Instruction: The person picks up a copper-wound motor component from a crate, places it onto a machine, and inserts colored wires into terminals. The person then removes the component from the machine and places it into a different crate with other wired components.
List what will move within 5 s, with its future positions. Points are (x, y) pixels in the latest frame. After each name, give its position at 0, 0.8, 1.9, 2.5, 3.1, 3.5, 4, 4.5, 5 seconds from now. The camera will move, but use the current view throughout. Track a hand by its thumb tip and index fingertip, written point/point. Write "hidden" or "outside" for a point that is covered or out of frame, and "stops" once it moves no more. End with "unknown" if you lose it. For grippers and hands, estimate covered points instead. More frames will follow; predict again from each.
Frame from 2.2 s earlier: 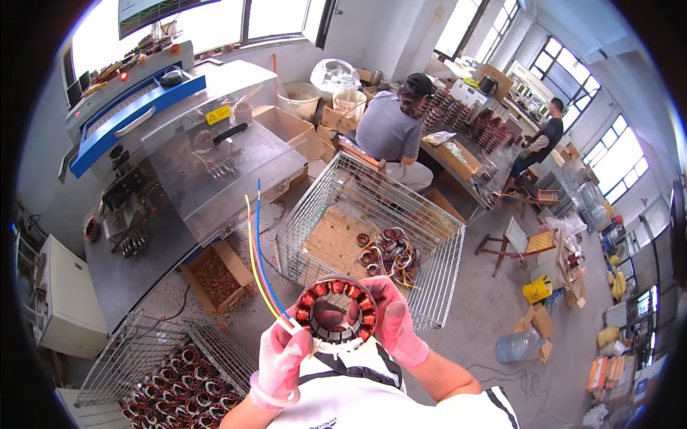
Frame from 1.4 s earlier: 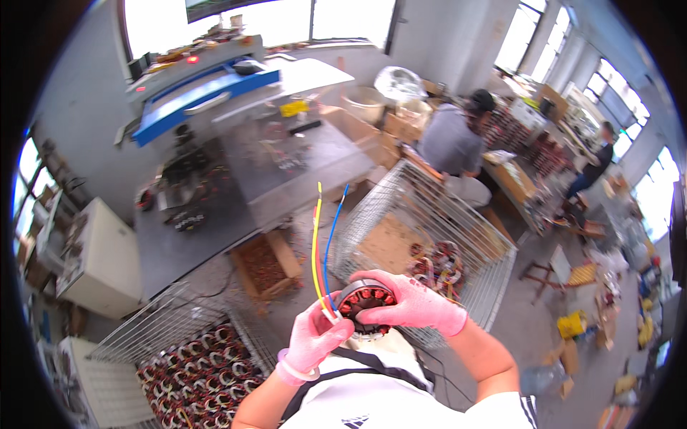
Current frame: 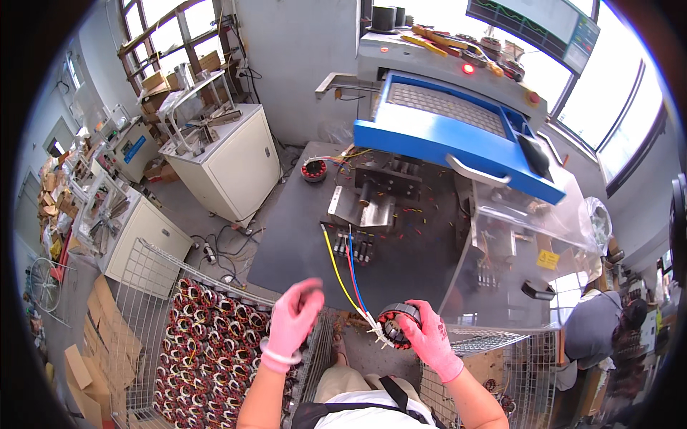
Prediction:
copper-wound stator with colored wires: (398, 325) (359, 223) (365, 196) stops
left hand: (321, 301)/(322, 288) (315, 259)/(315, 253) (336, 237)/(335, 230) (343, 251)/(341, 239) (344, 283)/(345, 262) (342, 251)/(336, 236) (340, 256)/(342, 246) (340, 284)/(340, 263) (291, 175)/(299, 177)
right hand: (400, 319)/(409, 305) (363, 223)/(374, 212) (376, 206)/(379, 186) (335, 223)/(335, 232) (351, 232)/(355, 233) (350, 232)/(355, 232) (341, 213)/(343, 219) (349, 233)/(354, 231) (343, 216)/(340, 224)

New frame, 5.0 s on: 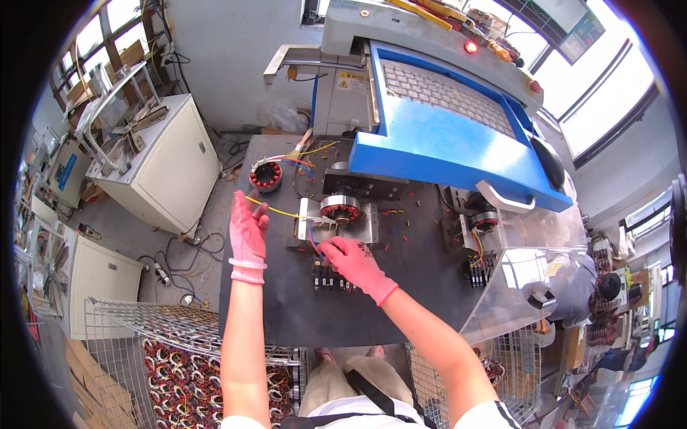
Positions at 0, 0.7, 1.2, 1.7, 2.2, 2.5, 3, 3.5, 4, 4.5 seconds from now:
copper-wound stator with colored wires: (484, 221) (484, 221) (484, 221) (484, 221) (484, 221) (484, 221) (484, 221) (484, 221) (488, 226) (494, 319)
clear sliding safety cover: (526, 273) (526, 273) (526, 273) (526, 273) (500, 264) (475, 275) (382, 279) (441, 290) stops
left hand: (248, 199)/(257, 196) (326, 313)/(318, 289) (325, 313)/(316, 290) (291, 291)/(285, 281) (311, 344)/(291, 336) (385, 384)/(373, 369) (463, 338)/(467, 317) (471, 302)/(470, 291) (473, 303)/(477, 284) (488, 320)/(486, 309)
right hand: (324, 244)/(320, 251) (325, 253)/(332, 252) (318, 256)/(323, 252) (483, 290)/(486, 278) (532, 299)/(525, 297) (488, 328)/(482, 323) (416, 353)/(414, 345) (471, 274)/(475, 253) (491, 232)/(491, 215) (505, 312)/(502, 293)

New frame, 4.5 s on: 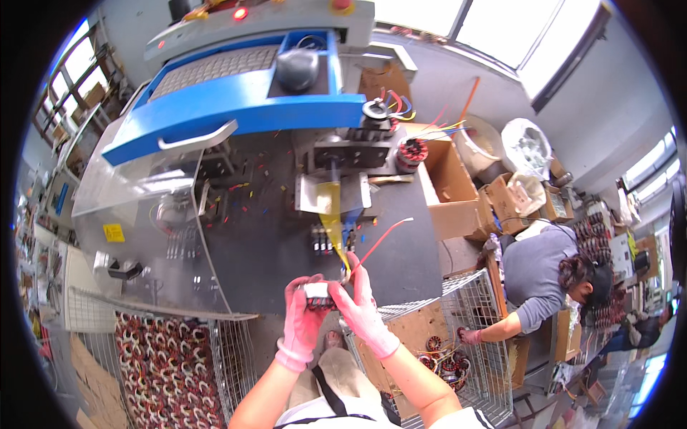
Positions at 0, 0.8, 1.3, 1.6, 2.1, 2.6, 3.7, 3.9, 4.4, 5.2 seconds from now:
copper-wound stator with colored wires: (321, 295) (318, 414) outside outside outside outside outside (318, 428) (309, 411) outside
left hand: (297, 294)/(309, 281) (264, 401)/(304, 398) outside/(327, 418) outside/(338, 428) outside outside (299, 419)/(327, 420) (299, 416)/(326, 417) (242, 413)/(248, 399) outside
right hand: (336, 287)/(344, 261) (348, 410)/(342, 382) (374, 426)/(368, 402) outside/(376, 421) outside outside outside outside outside/(308, 418) outside

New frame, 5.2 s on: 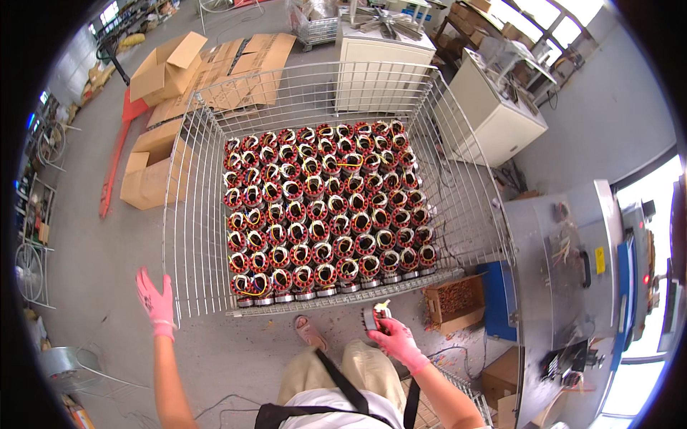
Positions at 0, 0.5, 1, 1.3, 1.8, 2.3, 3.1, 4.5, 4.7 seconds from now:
copper-wound stator with colored wires: (376, 319) (343, 197) (336, 186) stops
left hand: (164, 278)/(143, 268) (161, 256)/(156, 255) (156, 264)/(151, 263) (155, 266)/(150, 264) (153, 265)/(148, 264) (152, 269)/(147, 266) stops
right hand: (371, 333)/(378, 331) (335, 210)/(341, 206) (330, 197)/(336, 194) (343, 197)/(339, 193) (340, 201)/(337, 194) (331, 201)/(338, 178) (357, 175)/(357, 164) (329, 199)/(338, 180) (328, 198)/(339, 179)

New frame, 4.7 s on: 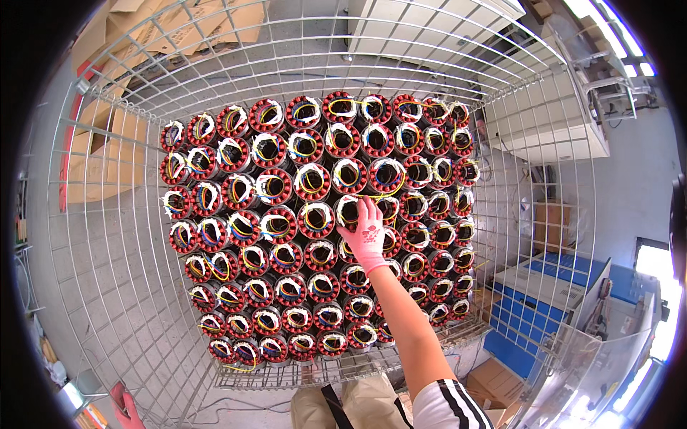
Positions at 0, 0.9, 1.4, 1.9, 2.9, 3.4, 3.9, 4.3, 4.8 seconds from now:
left hand: (123, 394)/(118, 382) (121, 391)/(115, 379) (120, 389)/(115, 377) (116, 348)/(103, 336) (458, 423)/(477, 422) (458, 421)/(478, 421) outside outside outside
right hand: (341, 226)/(361, 199) (382, 168)/(386, 166) (376, 182)/(379, 182) (439, 389)/(439, 384) outside outside outside outside outside

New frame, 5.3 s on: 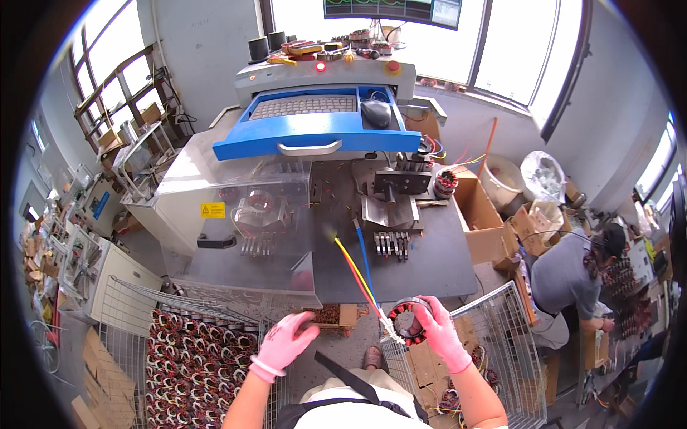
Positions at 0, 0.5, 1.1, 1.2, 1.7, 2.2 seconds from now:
copper-wound stator with colored wires: (409, 321) (418, 277) (388, 201) stops
left hand: (310, 333)/(304, 316) (354, 241)/(354, 253) (365, 248)/(365, 242) (369, 244)/(369, 238) (390, 260)/(385, 246) (387, 282)/(387, 263)
right hand: (415, 307)/(413, 304) (425, 263)/(420, 265) (389, 205)/(392, 190) (392, 202)/(395, 187) (379, 229)/(380, 237) (388, 232)/(390, 231)

